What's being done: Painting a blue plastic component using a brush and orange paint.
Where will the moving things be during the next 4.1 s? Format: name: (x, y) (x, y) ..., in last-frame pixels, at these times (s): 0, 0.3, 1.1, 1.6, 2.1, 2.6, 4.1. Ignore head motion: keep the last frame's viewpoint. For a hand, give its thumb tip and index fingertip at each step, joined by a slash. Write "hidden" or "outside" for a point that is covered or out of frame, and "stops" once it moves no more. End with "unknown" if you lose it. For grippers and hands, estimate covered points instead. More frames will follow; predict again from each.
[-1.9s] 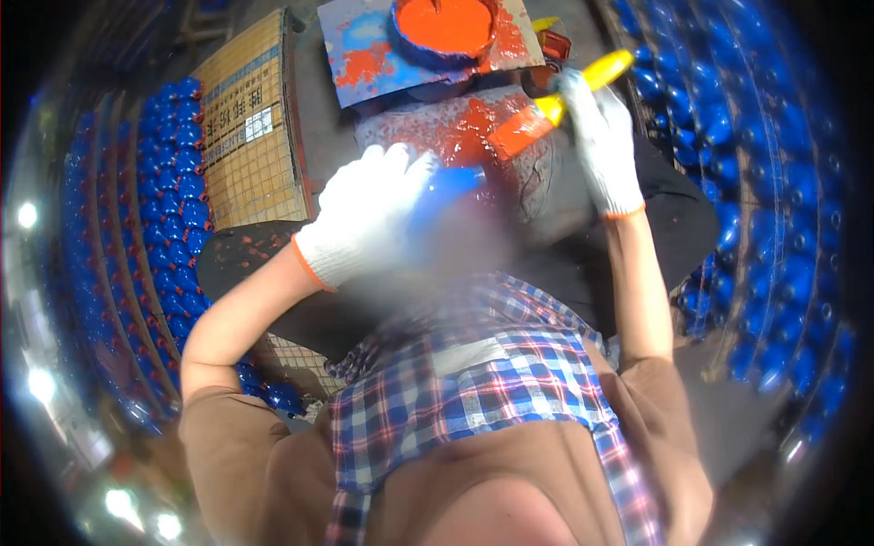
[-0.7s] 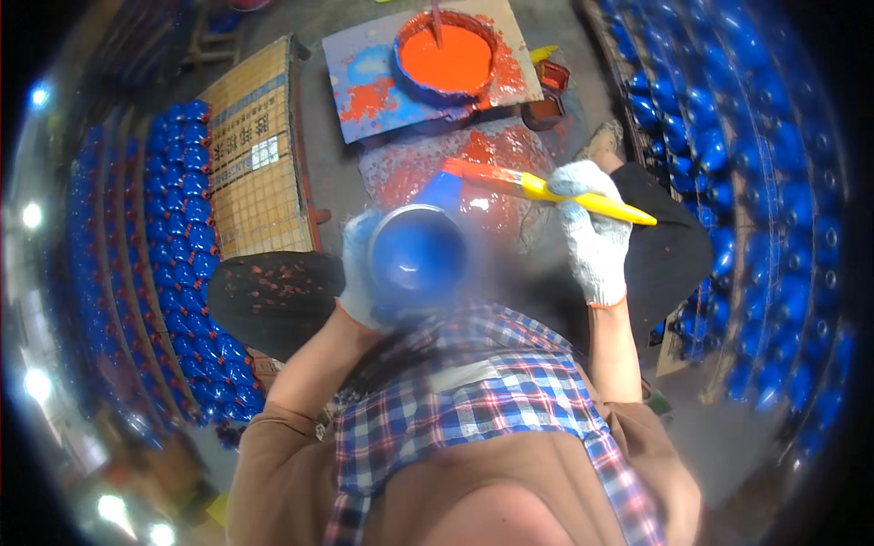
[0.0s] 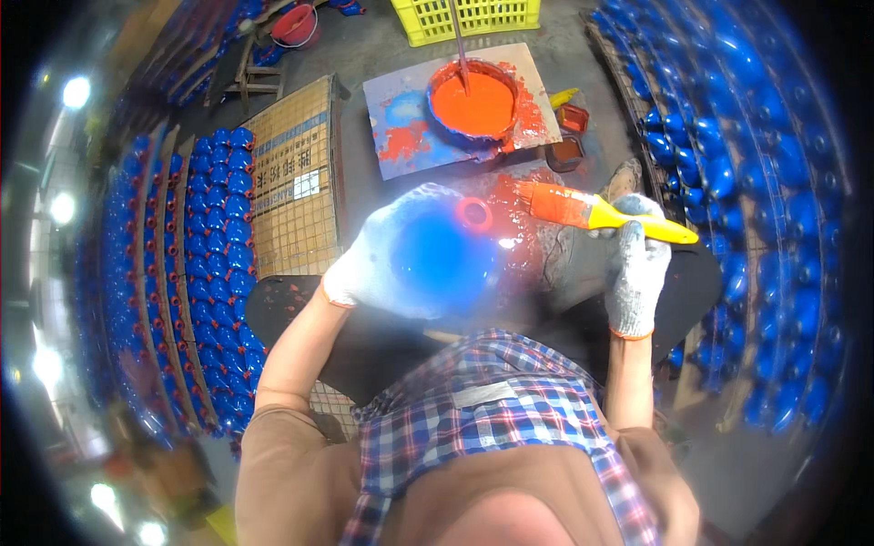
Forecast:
yellow-handled paintbrush: (604, 216) (602, 198) (602, 221) (583, 137) (536, 105) (569, 124) (560, 223)
blue plastic valve housing: (440, 253) (442, 245) (447, 232) (402, 179) (399, 185) (420, 162) (469, 194)
left hand: (449, 303)/(461, 216) (443, 281)/(451, 209) (417, 206)/(453, 194) (327, 148)/(402, 149) (358, 152)/(416, 144) (378, 132)/(423, 129) (471, 184)/(472, 168)
right hand: (623, 221)/(620, 202) (613, 187)/(608, 172) (601, 221)/(603, 202) (585, 127)/(582, 123) (529, 108)/(545, 107) (572, 117)/(575, 121) (547, 230)/(552, 217)

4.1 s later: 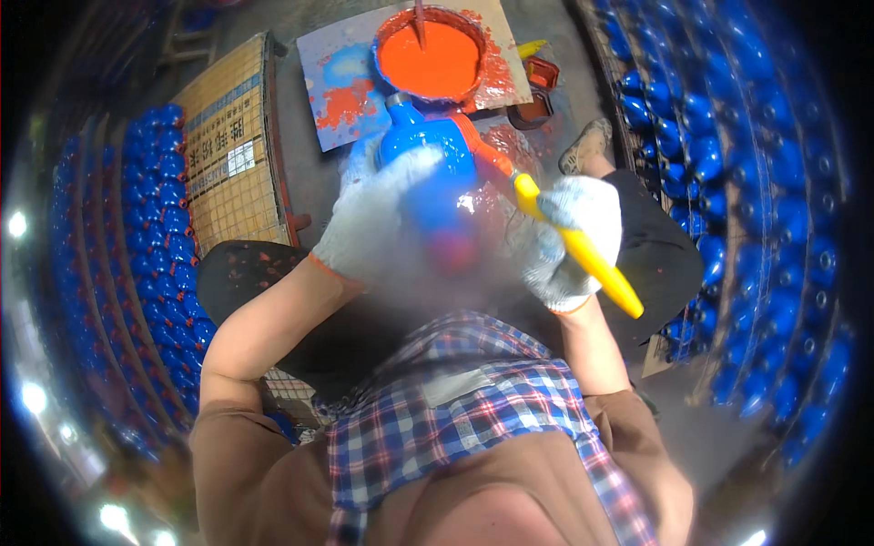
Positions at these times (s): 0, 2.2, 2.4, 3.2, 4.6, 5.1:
yellow-handled paintbrush: (544, 212) (531, 145) (552, 141) (290, 95) (285, 88) (278, 87)
blue plastic valve housing: (429, 171) (382, 206) (399, 194) (167, 223) (175, 96) (164, 102)
left hand: (432, 160)/(431, 137) (396, 180)/(461, 171) (404, 185)/(411, 133) (153, 228)/(166, 194) (188, 90)/(167, 101) (201, 134)/(191, 135)
right hand: (527, 218)/(535, 205) (552, 164)/(551, 142) (567, 161)/(568, 139) (295, 113)/(276, 101) (283, 122)/(269, 109) (278, 119)/(266, 112)

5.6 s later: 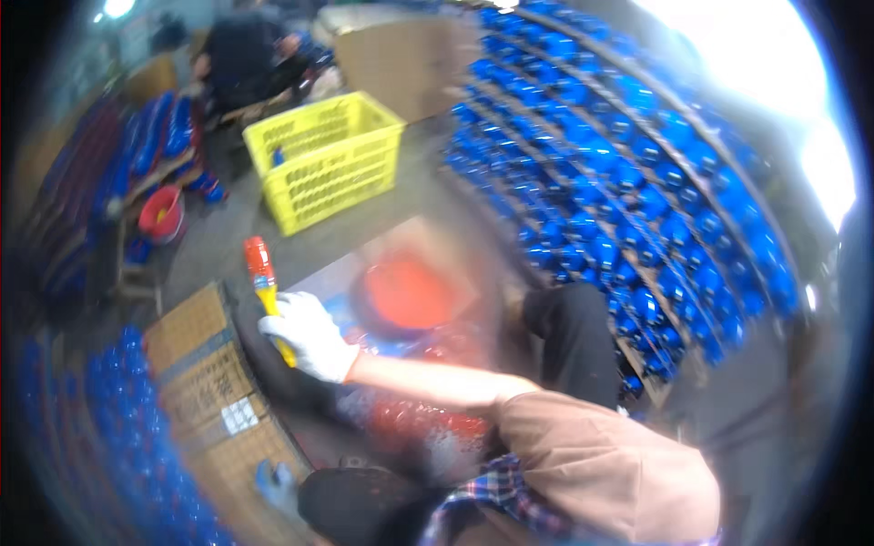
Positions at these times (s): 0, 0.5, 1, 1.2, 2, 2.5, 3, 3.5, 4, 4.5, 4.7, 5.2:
yellow-handled paintbrush: (269, 300) (688, 100) (709, 75) (697, 75) (745, 76) (581, 246) (532, 291) (522, 304) (484, 272) (484, 279) (503, 276) (542, 288)
blue plastic valve housing: hidden hidden (701, 100) (692, 92) (705, 100) (538, 374) (492, 394) (469, 399) (417, 412) (427, 404) (444, 391) (513, 394)
left hand: (281, 465)/(267, 459) (372, 456)/(353, 441) (496, 428)/(495, 429) (499, 415)/(498, 415) (545, 318)/(535, 330) (509, 365)/(536, 327) (497, 407)/(465, 353) (438, 404)/(446, 371) (391, 424)/(405, 392) (407, 405)/(408, 385) (465, 402)/(422, 376) (553, 412)/(505, 363)
right hand: (277, 333)/(276, 329) (677, 122)/(674, 116) (705, 87)/(702, 84) (699, 96)/(693, 85) (744, 92)/(747, 70) (596, 262)/(564, 244) (556, 271)/(515, 280) (537, 289)/(504, 296) (479, 277)/(478, 270) (479, 284)/(481, 273) (505, 273)/(499, 269) (555, 271)/(540, 279)

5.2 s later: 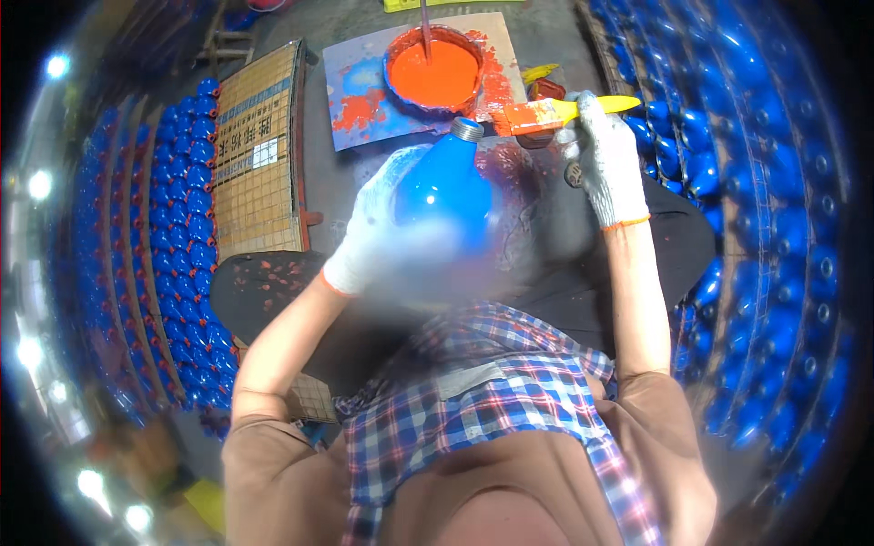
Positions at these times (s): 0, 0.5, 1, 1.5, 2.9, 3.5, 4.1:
yellow-handled paintbrush: (563, 112) (507, 120) (538, 154) (541, 167) (573, 105) (572, 108) (516, 64)
blue plastic valve housing: (448, 202) (433, 214) (431, 219) (433, 238) (426, 170) (468, 206) (391, 163)
left hand: (465, 247)/(445, 155) (415, 245)/(441, 180) (434, 240)/(426, 198) (447, 237)/(461, 212) (451, 180)/(449, 135) (492, 211)/(484, 169) (396, 147)/(398, 132)
right hand: (584, 98)/(567, 102) (504, 118)/(506, 101) (518, 160)/(518, 146) (545, 182)/(546, 162) (586, 108)/(580, 94) (581, 84)/(572, 95) (507, 55)/(512, 68)

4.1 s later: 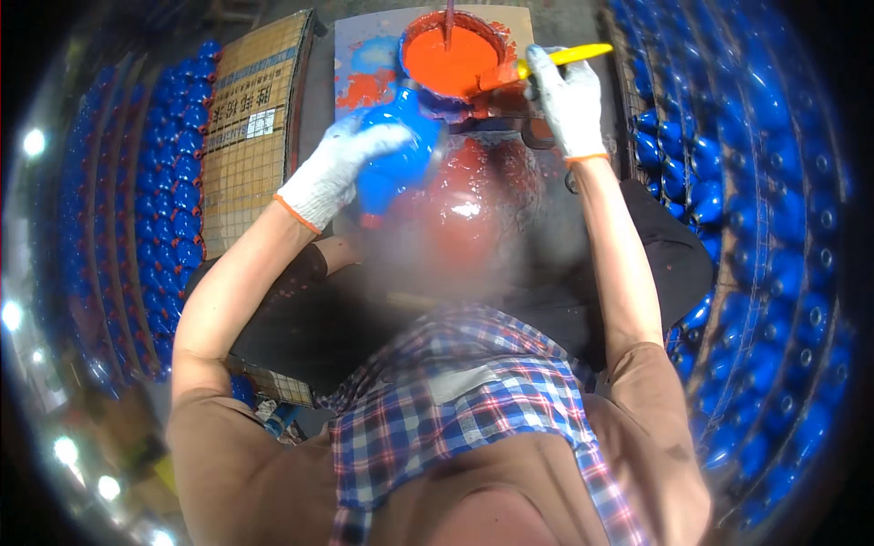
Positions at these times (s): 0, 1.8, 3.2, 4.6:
yellow-handled paintbrush: (539, 64) (592, 173) (534, 83) (596, 136)
blue plastic valve housing: (396, 150) (460, 147) (438, 165) (374, 123)
left hand: (404, 135)/(406, 117) (460, 182)/(454, 109) (443, 187)/(453, 130) (318, 111)/(399, 110)
right hand: (532, 54)/(534, 67) (562, 161)/(576, 147) (517, 85)/(521, 79) (599, 143)/(603, 123)

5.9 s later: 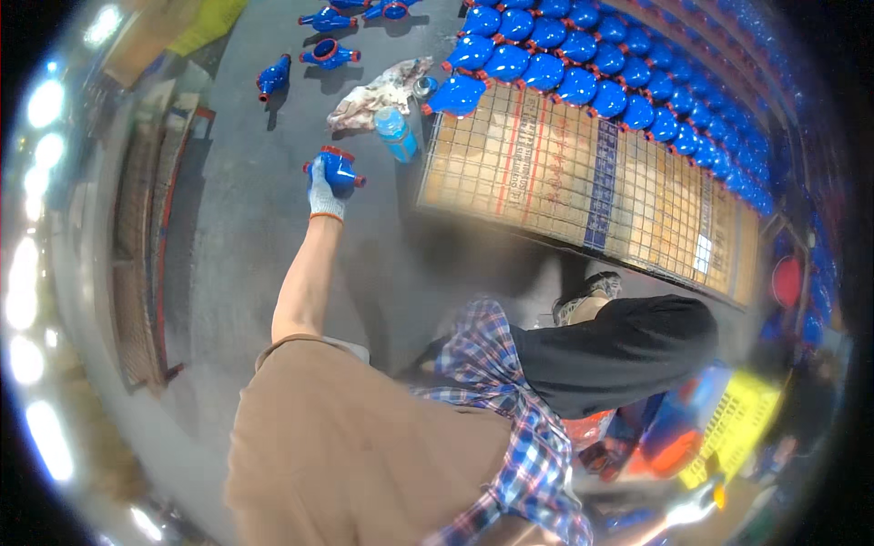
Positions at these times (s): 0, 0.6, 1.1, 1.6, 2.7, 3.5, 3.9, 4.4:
yellow-handled paintbrush: (718, 494) (720, 504) (719, 513) (692, 514) (675, 507) (674, 519) (672, 517) (666, 521)
blue plastic valve housing: (335, 172) (370, 179) (380, 181) stops
paint-stained white rag: (381, 94) (381, 94) (381, 94) (306, 74) (683, 217) (677, 238) (668, 232) (602, 330)
left hand: (317, 161)/(331, 158) (364, 175)/(360, 187) (358, 116)/(360, 105) (314, 72)/(309, 67) (694, 245)/(700, 243) (659, 234)/(656, 232) (660, 231)/(656, 220) (602, 325)/(600, 319)
right hand: (716, 478)/(721, 473) (715, 492)/(719, 492) (713, 505)/(718, 506) (692, 512)/(697, 513) (670, 506)/(678, 508) (673, 515)/(682, 519) (672, 512)/(680, 518) (666, 518)/(674, 522)

